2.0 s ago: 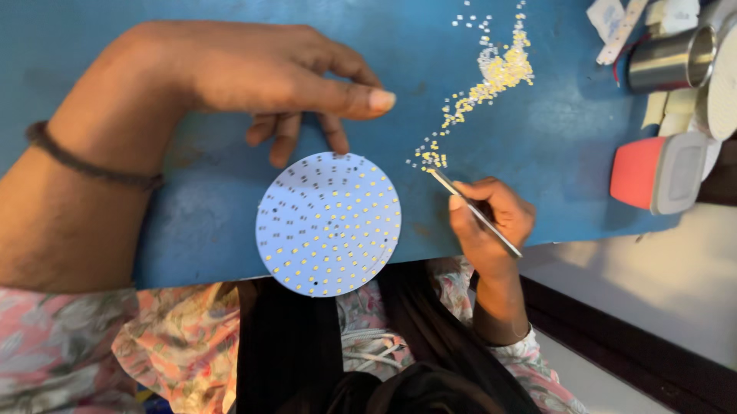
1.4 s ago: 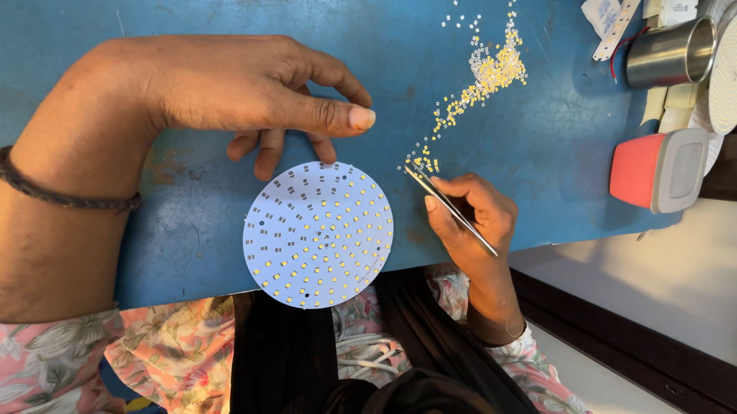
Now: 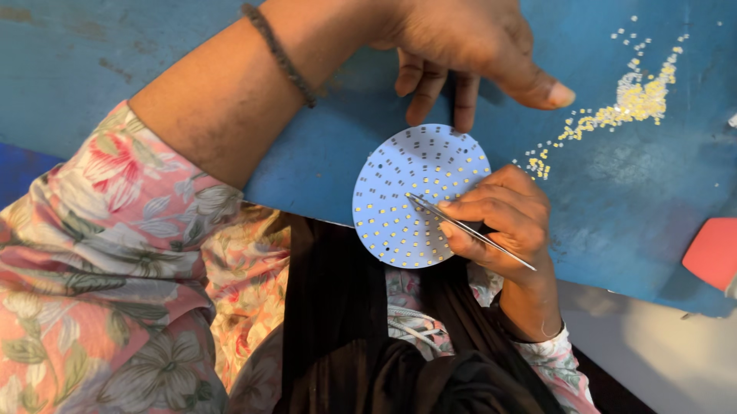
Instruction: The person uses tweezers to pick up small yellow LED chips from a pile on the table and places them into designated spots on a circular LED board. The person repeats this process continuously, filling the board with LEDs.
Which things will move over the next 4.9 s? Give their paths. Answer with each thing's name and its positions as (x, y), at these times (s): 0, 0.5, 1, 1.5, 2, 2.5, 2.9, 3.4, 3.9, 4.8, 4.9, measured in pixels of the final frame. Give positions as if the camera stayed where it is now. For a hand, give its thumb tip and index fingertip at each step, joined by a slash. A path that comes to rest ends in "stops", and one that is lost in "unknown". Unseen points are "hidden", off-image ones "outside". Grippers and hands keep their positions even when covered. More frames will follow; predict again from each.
metal tweezers: (471, 231) (576, 216) (568, 214) (567, 214) (494, 247) (453, 240) (445, 233) (457, 226) (451, 225) (450, 236) (450, 237)
left hand: (552, 105)/(497, 86) (536, 108)/(505, 85) (529, 115)/(505, 90) (526, 114)/(502, 89) (545, 108)/(504, 99) (526, 84)/(472, 64) (524, 86)/(469, 62) (520, 87)/(469, 63) (522, 89)/(468, 61) (528, 91)/(482, 73) (524, 90)/(478, 71)
right hand: (437, 228)/(449, 206) (564, 190)/(568, 188) (554, 190)/(564, 186) (552, 190)/(562, 186) (468, 217)/(483, 212) (426, 220)/(445, 211) (414, 220)/(436, 206) (426, 217)/(444, 204) (420, 215)/(440, 200) (423, 217)/(444, 211) (423, 217)/(444, 211)

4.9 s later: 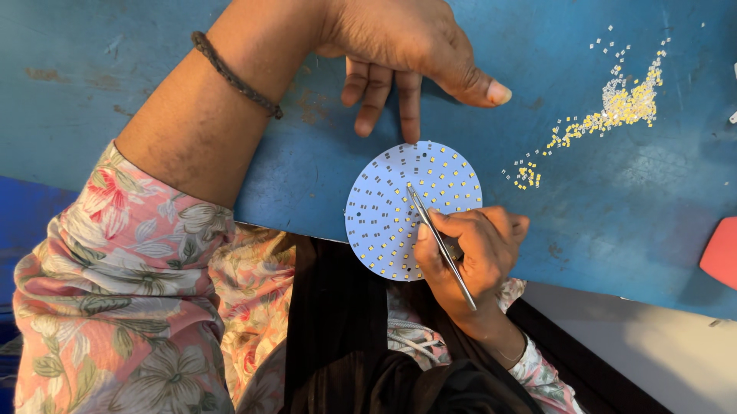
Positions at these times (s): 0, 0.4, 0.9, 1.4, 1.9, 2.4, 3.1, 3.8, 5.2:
metal tweezers: (441, 246) (464, 249) (551, 240) (545, 240) (543, 236) (543, 238) (454, 238) (436, 237) (547, 236)
small yellow LED chip: hidden hidden hidden hidden hidden (511, 182) (417, 175) (396, 178) hidden
left hand: (494, 101)/(459, 85) (496, 99)/(459, 94) (491, 104)/(456, 85) (490, 104)/(456, 85) (486, 105)/(453, 86) (476, 91)/(461, 88) (503, 91)/(471, 88) (503, 94)/(471, 92) (475, 107)/(458, 92)
right hand: (414, 228)/(434, 221) (444, 222)/(462, 217) (533, 217)/(546, 214) (526, 219)/(538, 212) (524, 218)/(539, 207) (525, 216)/(539, 210) (426, 219)/(443, 209) (406, 222)/(426, 214) (526, 220)/(542, 209)

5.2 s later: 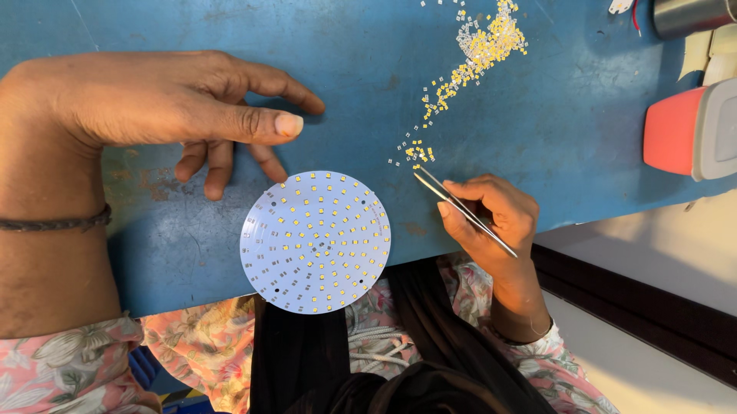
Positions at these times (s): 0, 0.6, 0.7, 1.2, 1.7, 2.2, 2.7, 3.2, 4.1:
metal tweezers: (465, 212) (465, 208) (464, 213) (465, 213) (367, 251) (322, 253) (324, 256) (475, 229) (436, 239)
small yellow LED chip: (416, 167) (416, 167) (411, 174) (412, 176) (302, 203) (261, 206) (267, 207) hidden hidden
left hand: (302, 134)/(314, 107) (305, 134)/(313, 105) (307, 133)/(311, 105) (306, 130)/(309, 105) (304, 129)/(314, 112) (302, 142)/(310, 118) (306, 142)/(310, 121) (303, 138)/(314, 114) (297, 142)/(312, 115)
right hand: (440, 203)/(452, 186) (441, 201)/(450, 183) (439, 204)/(448, 187) (438, 206)/(447, 188) (334, 237)/(349, 228) (293, 236)/(303, 230) (295, 235)/(305, 234) (449, 209)/(461, 201) (398, 219)/(410, 208)

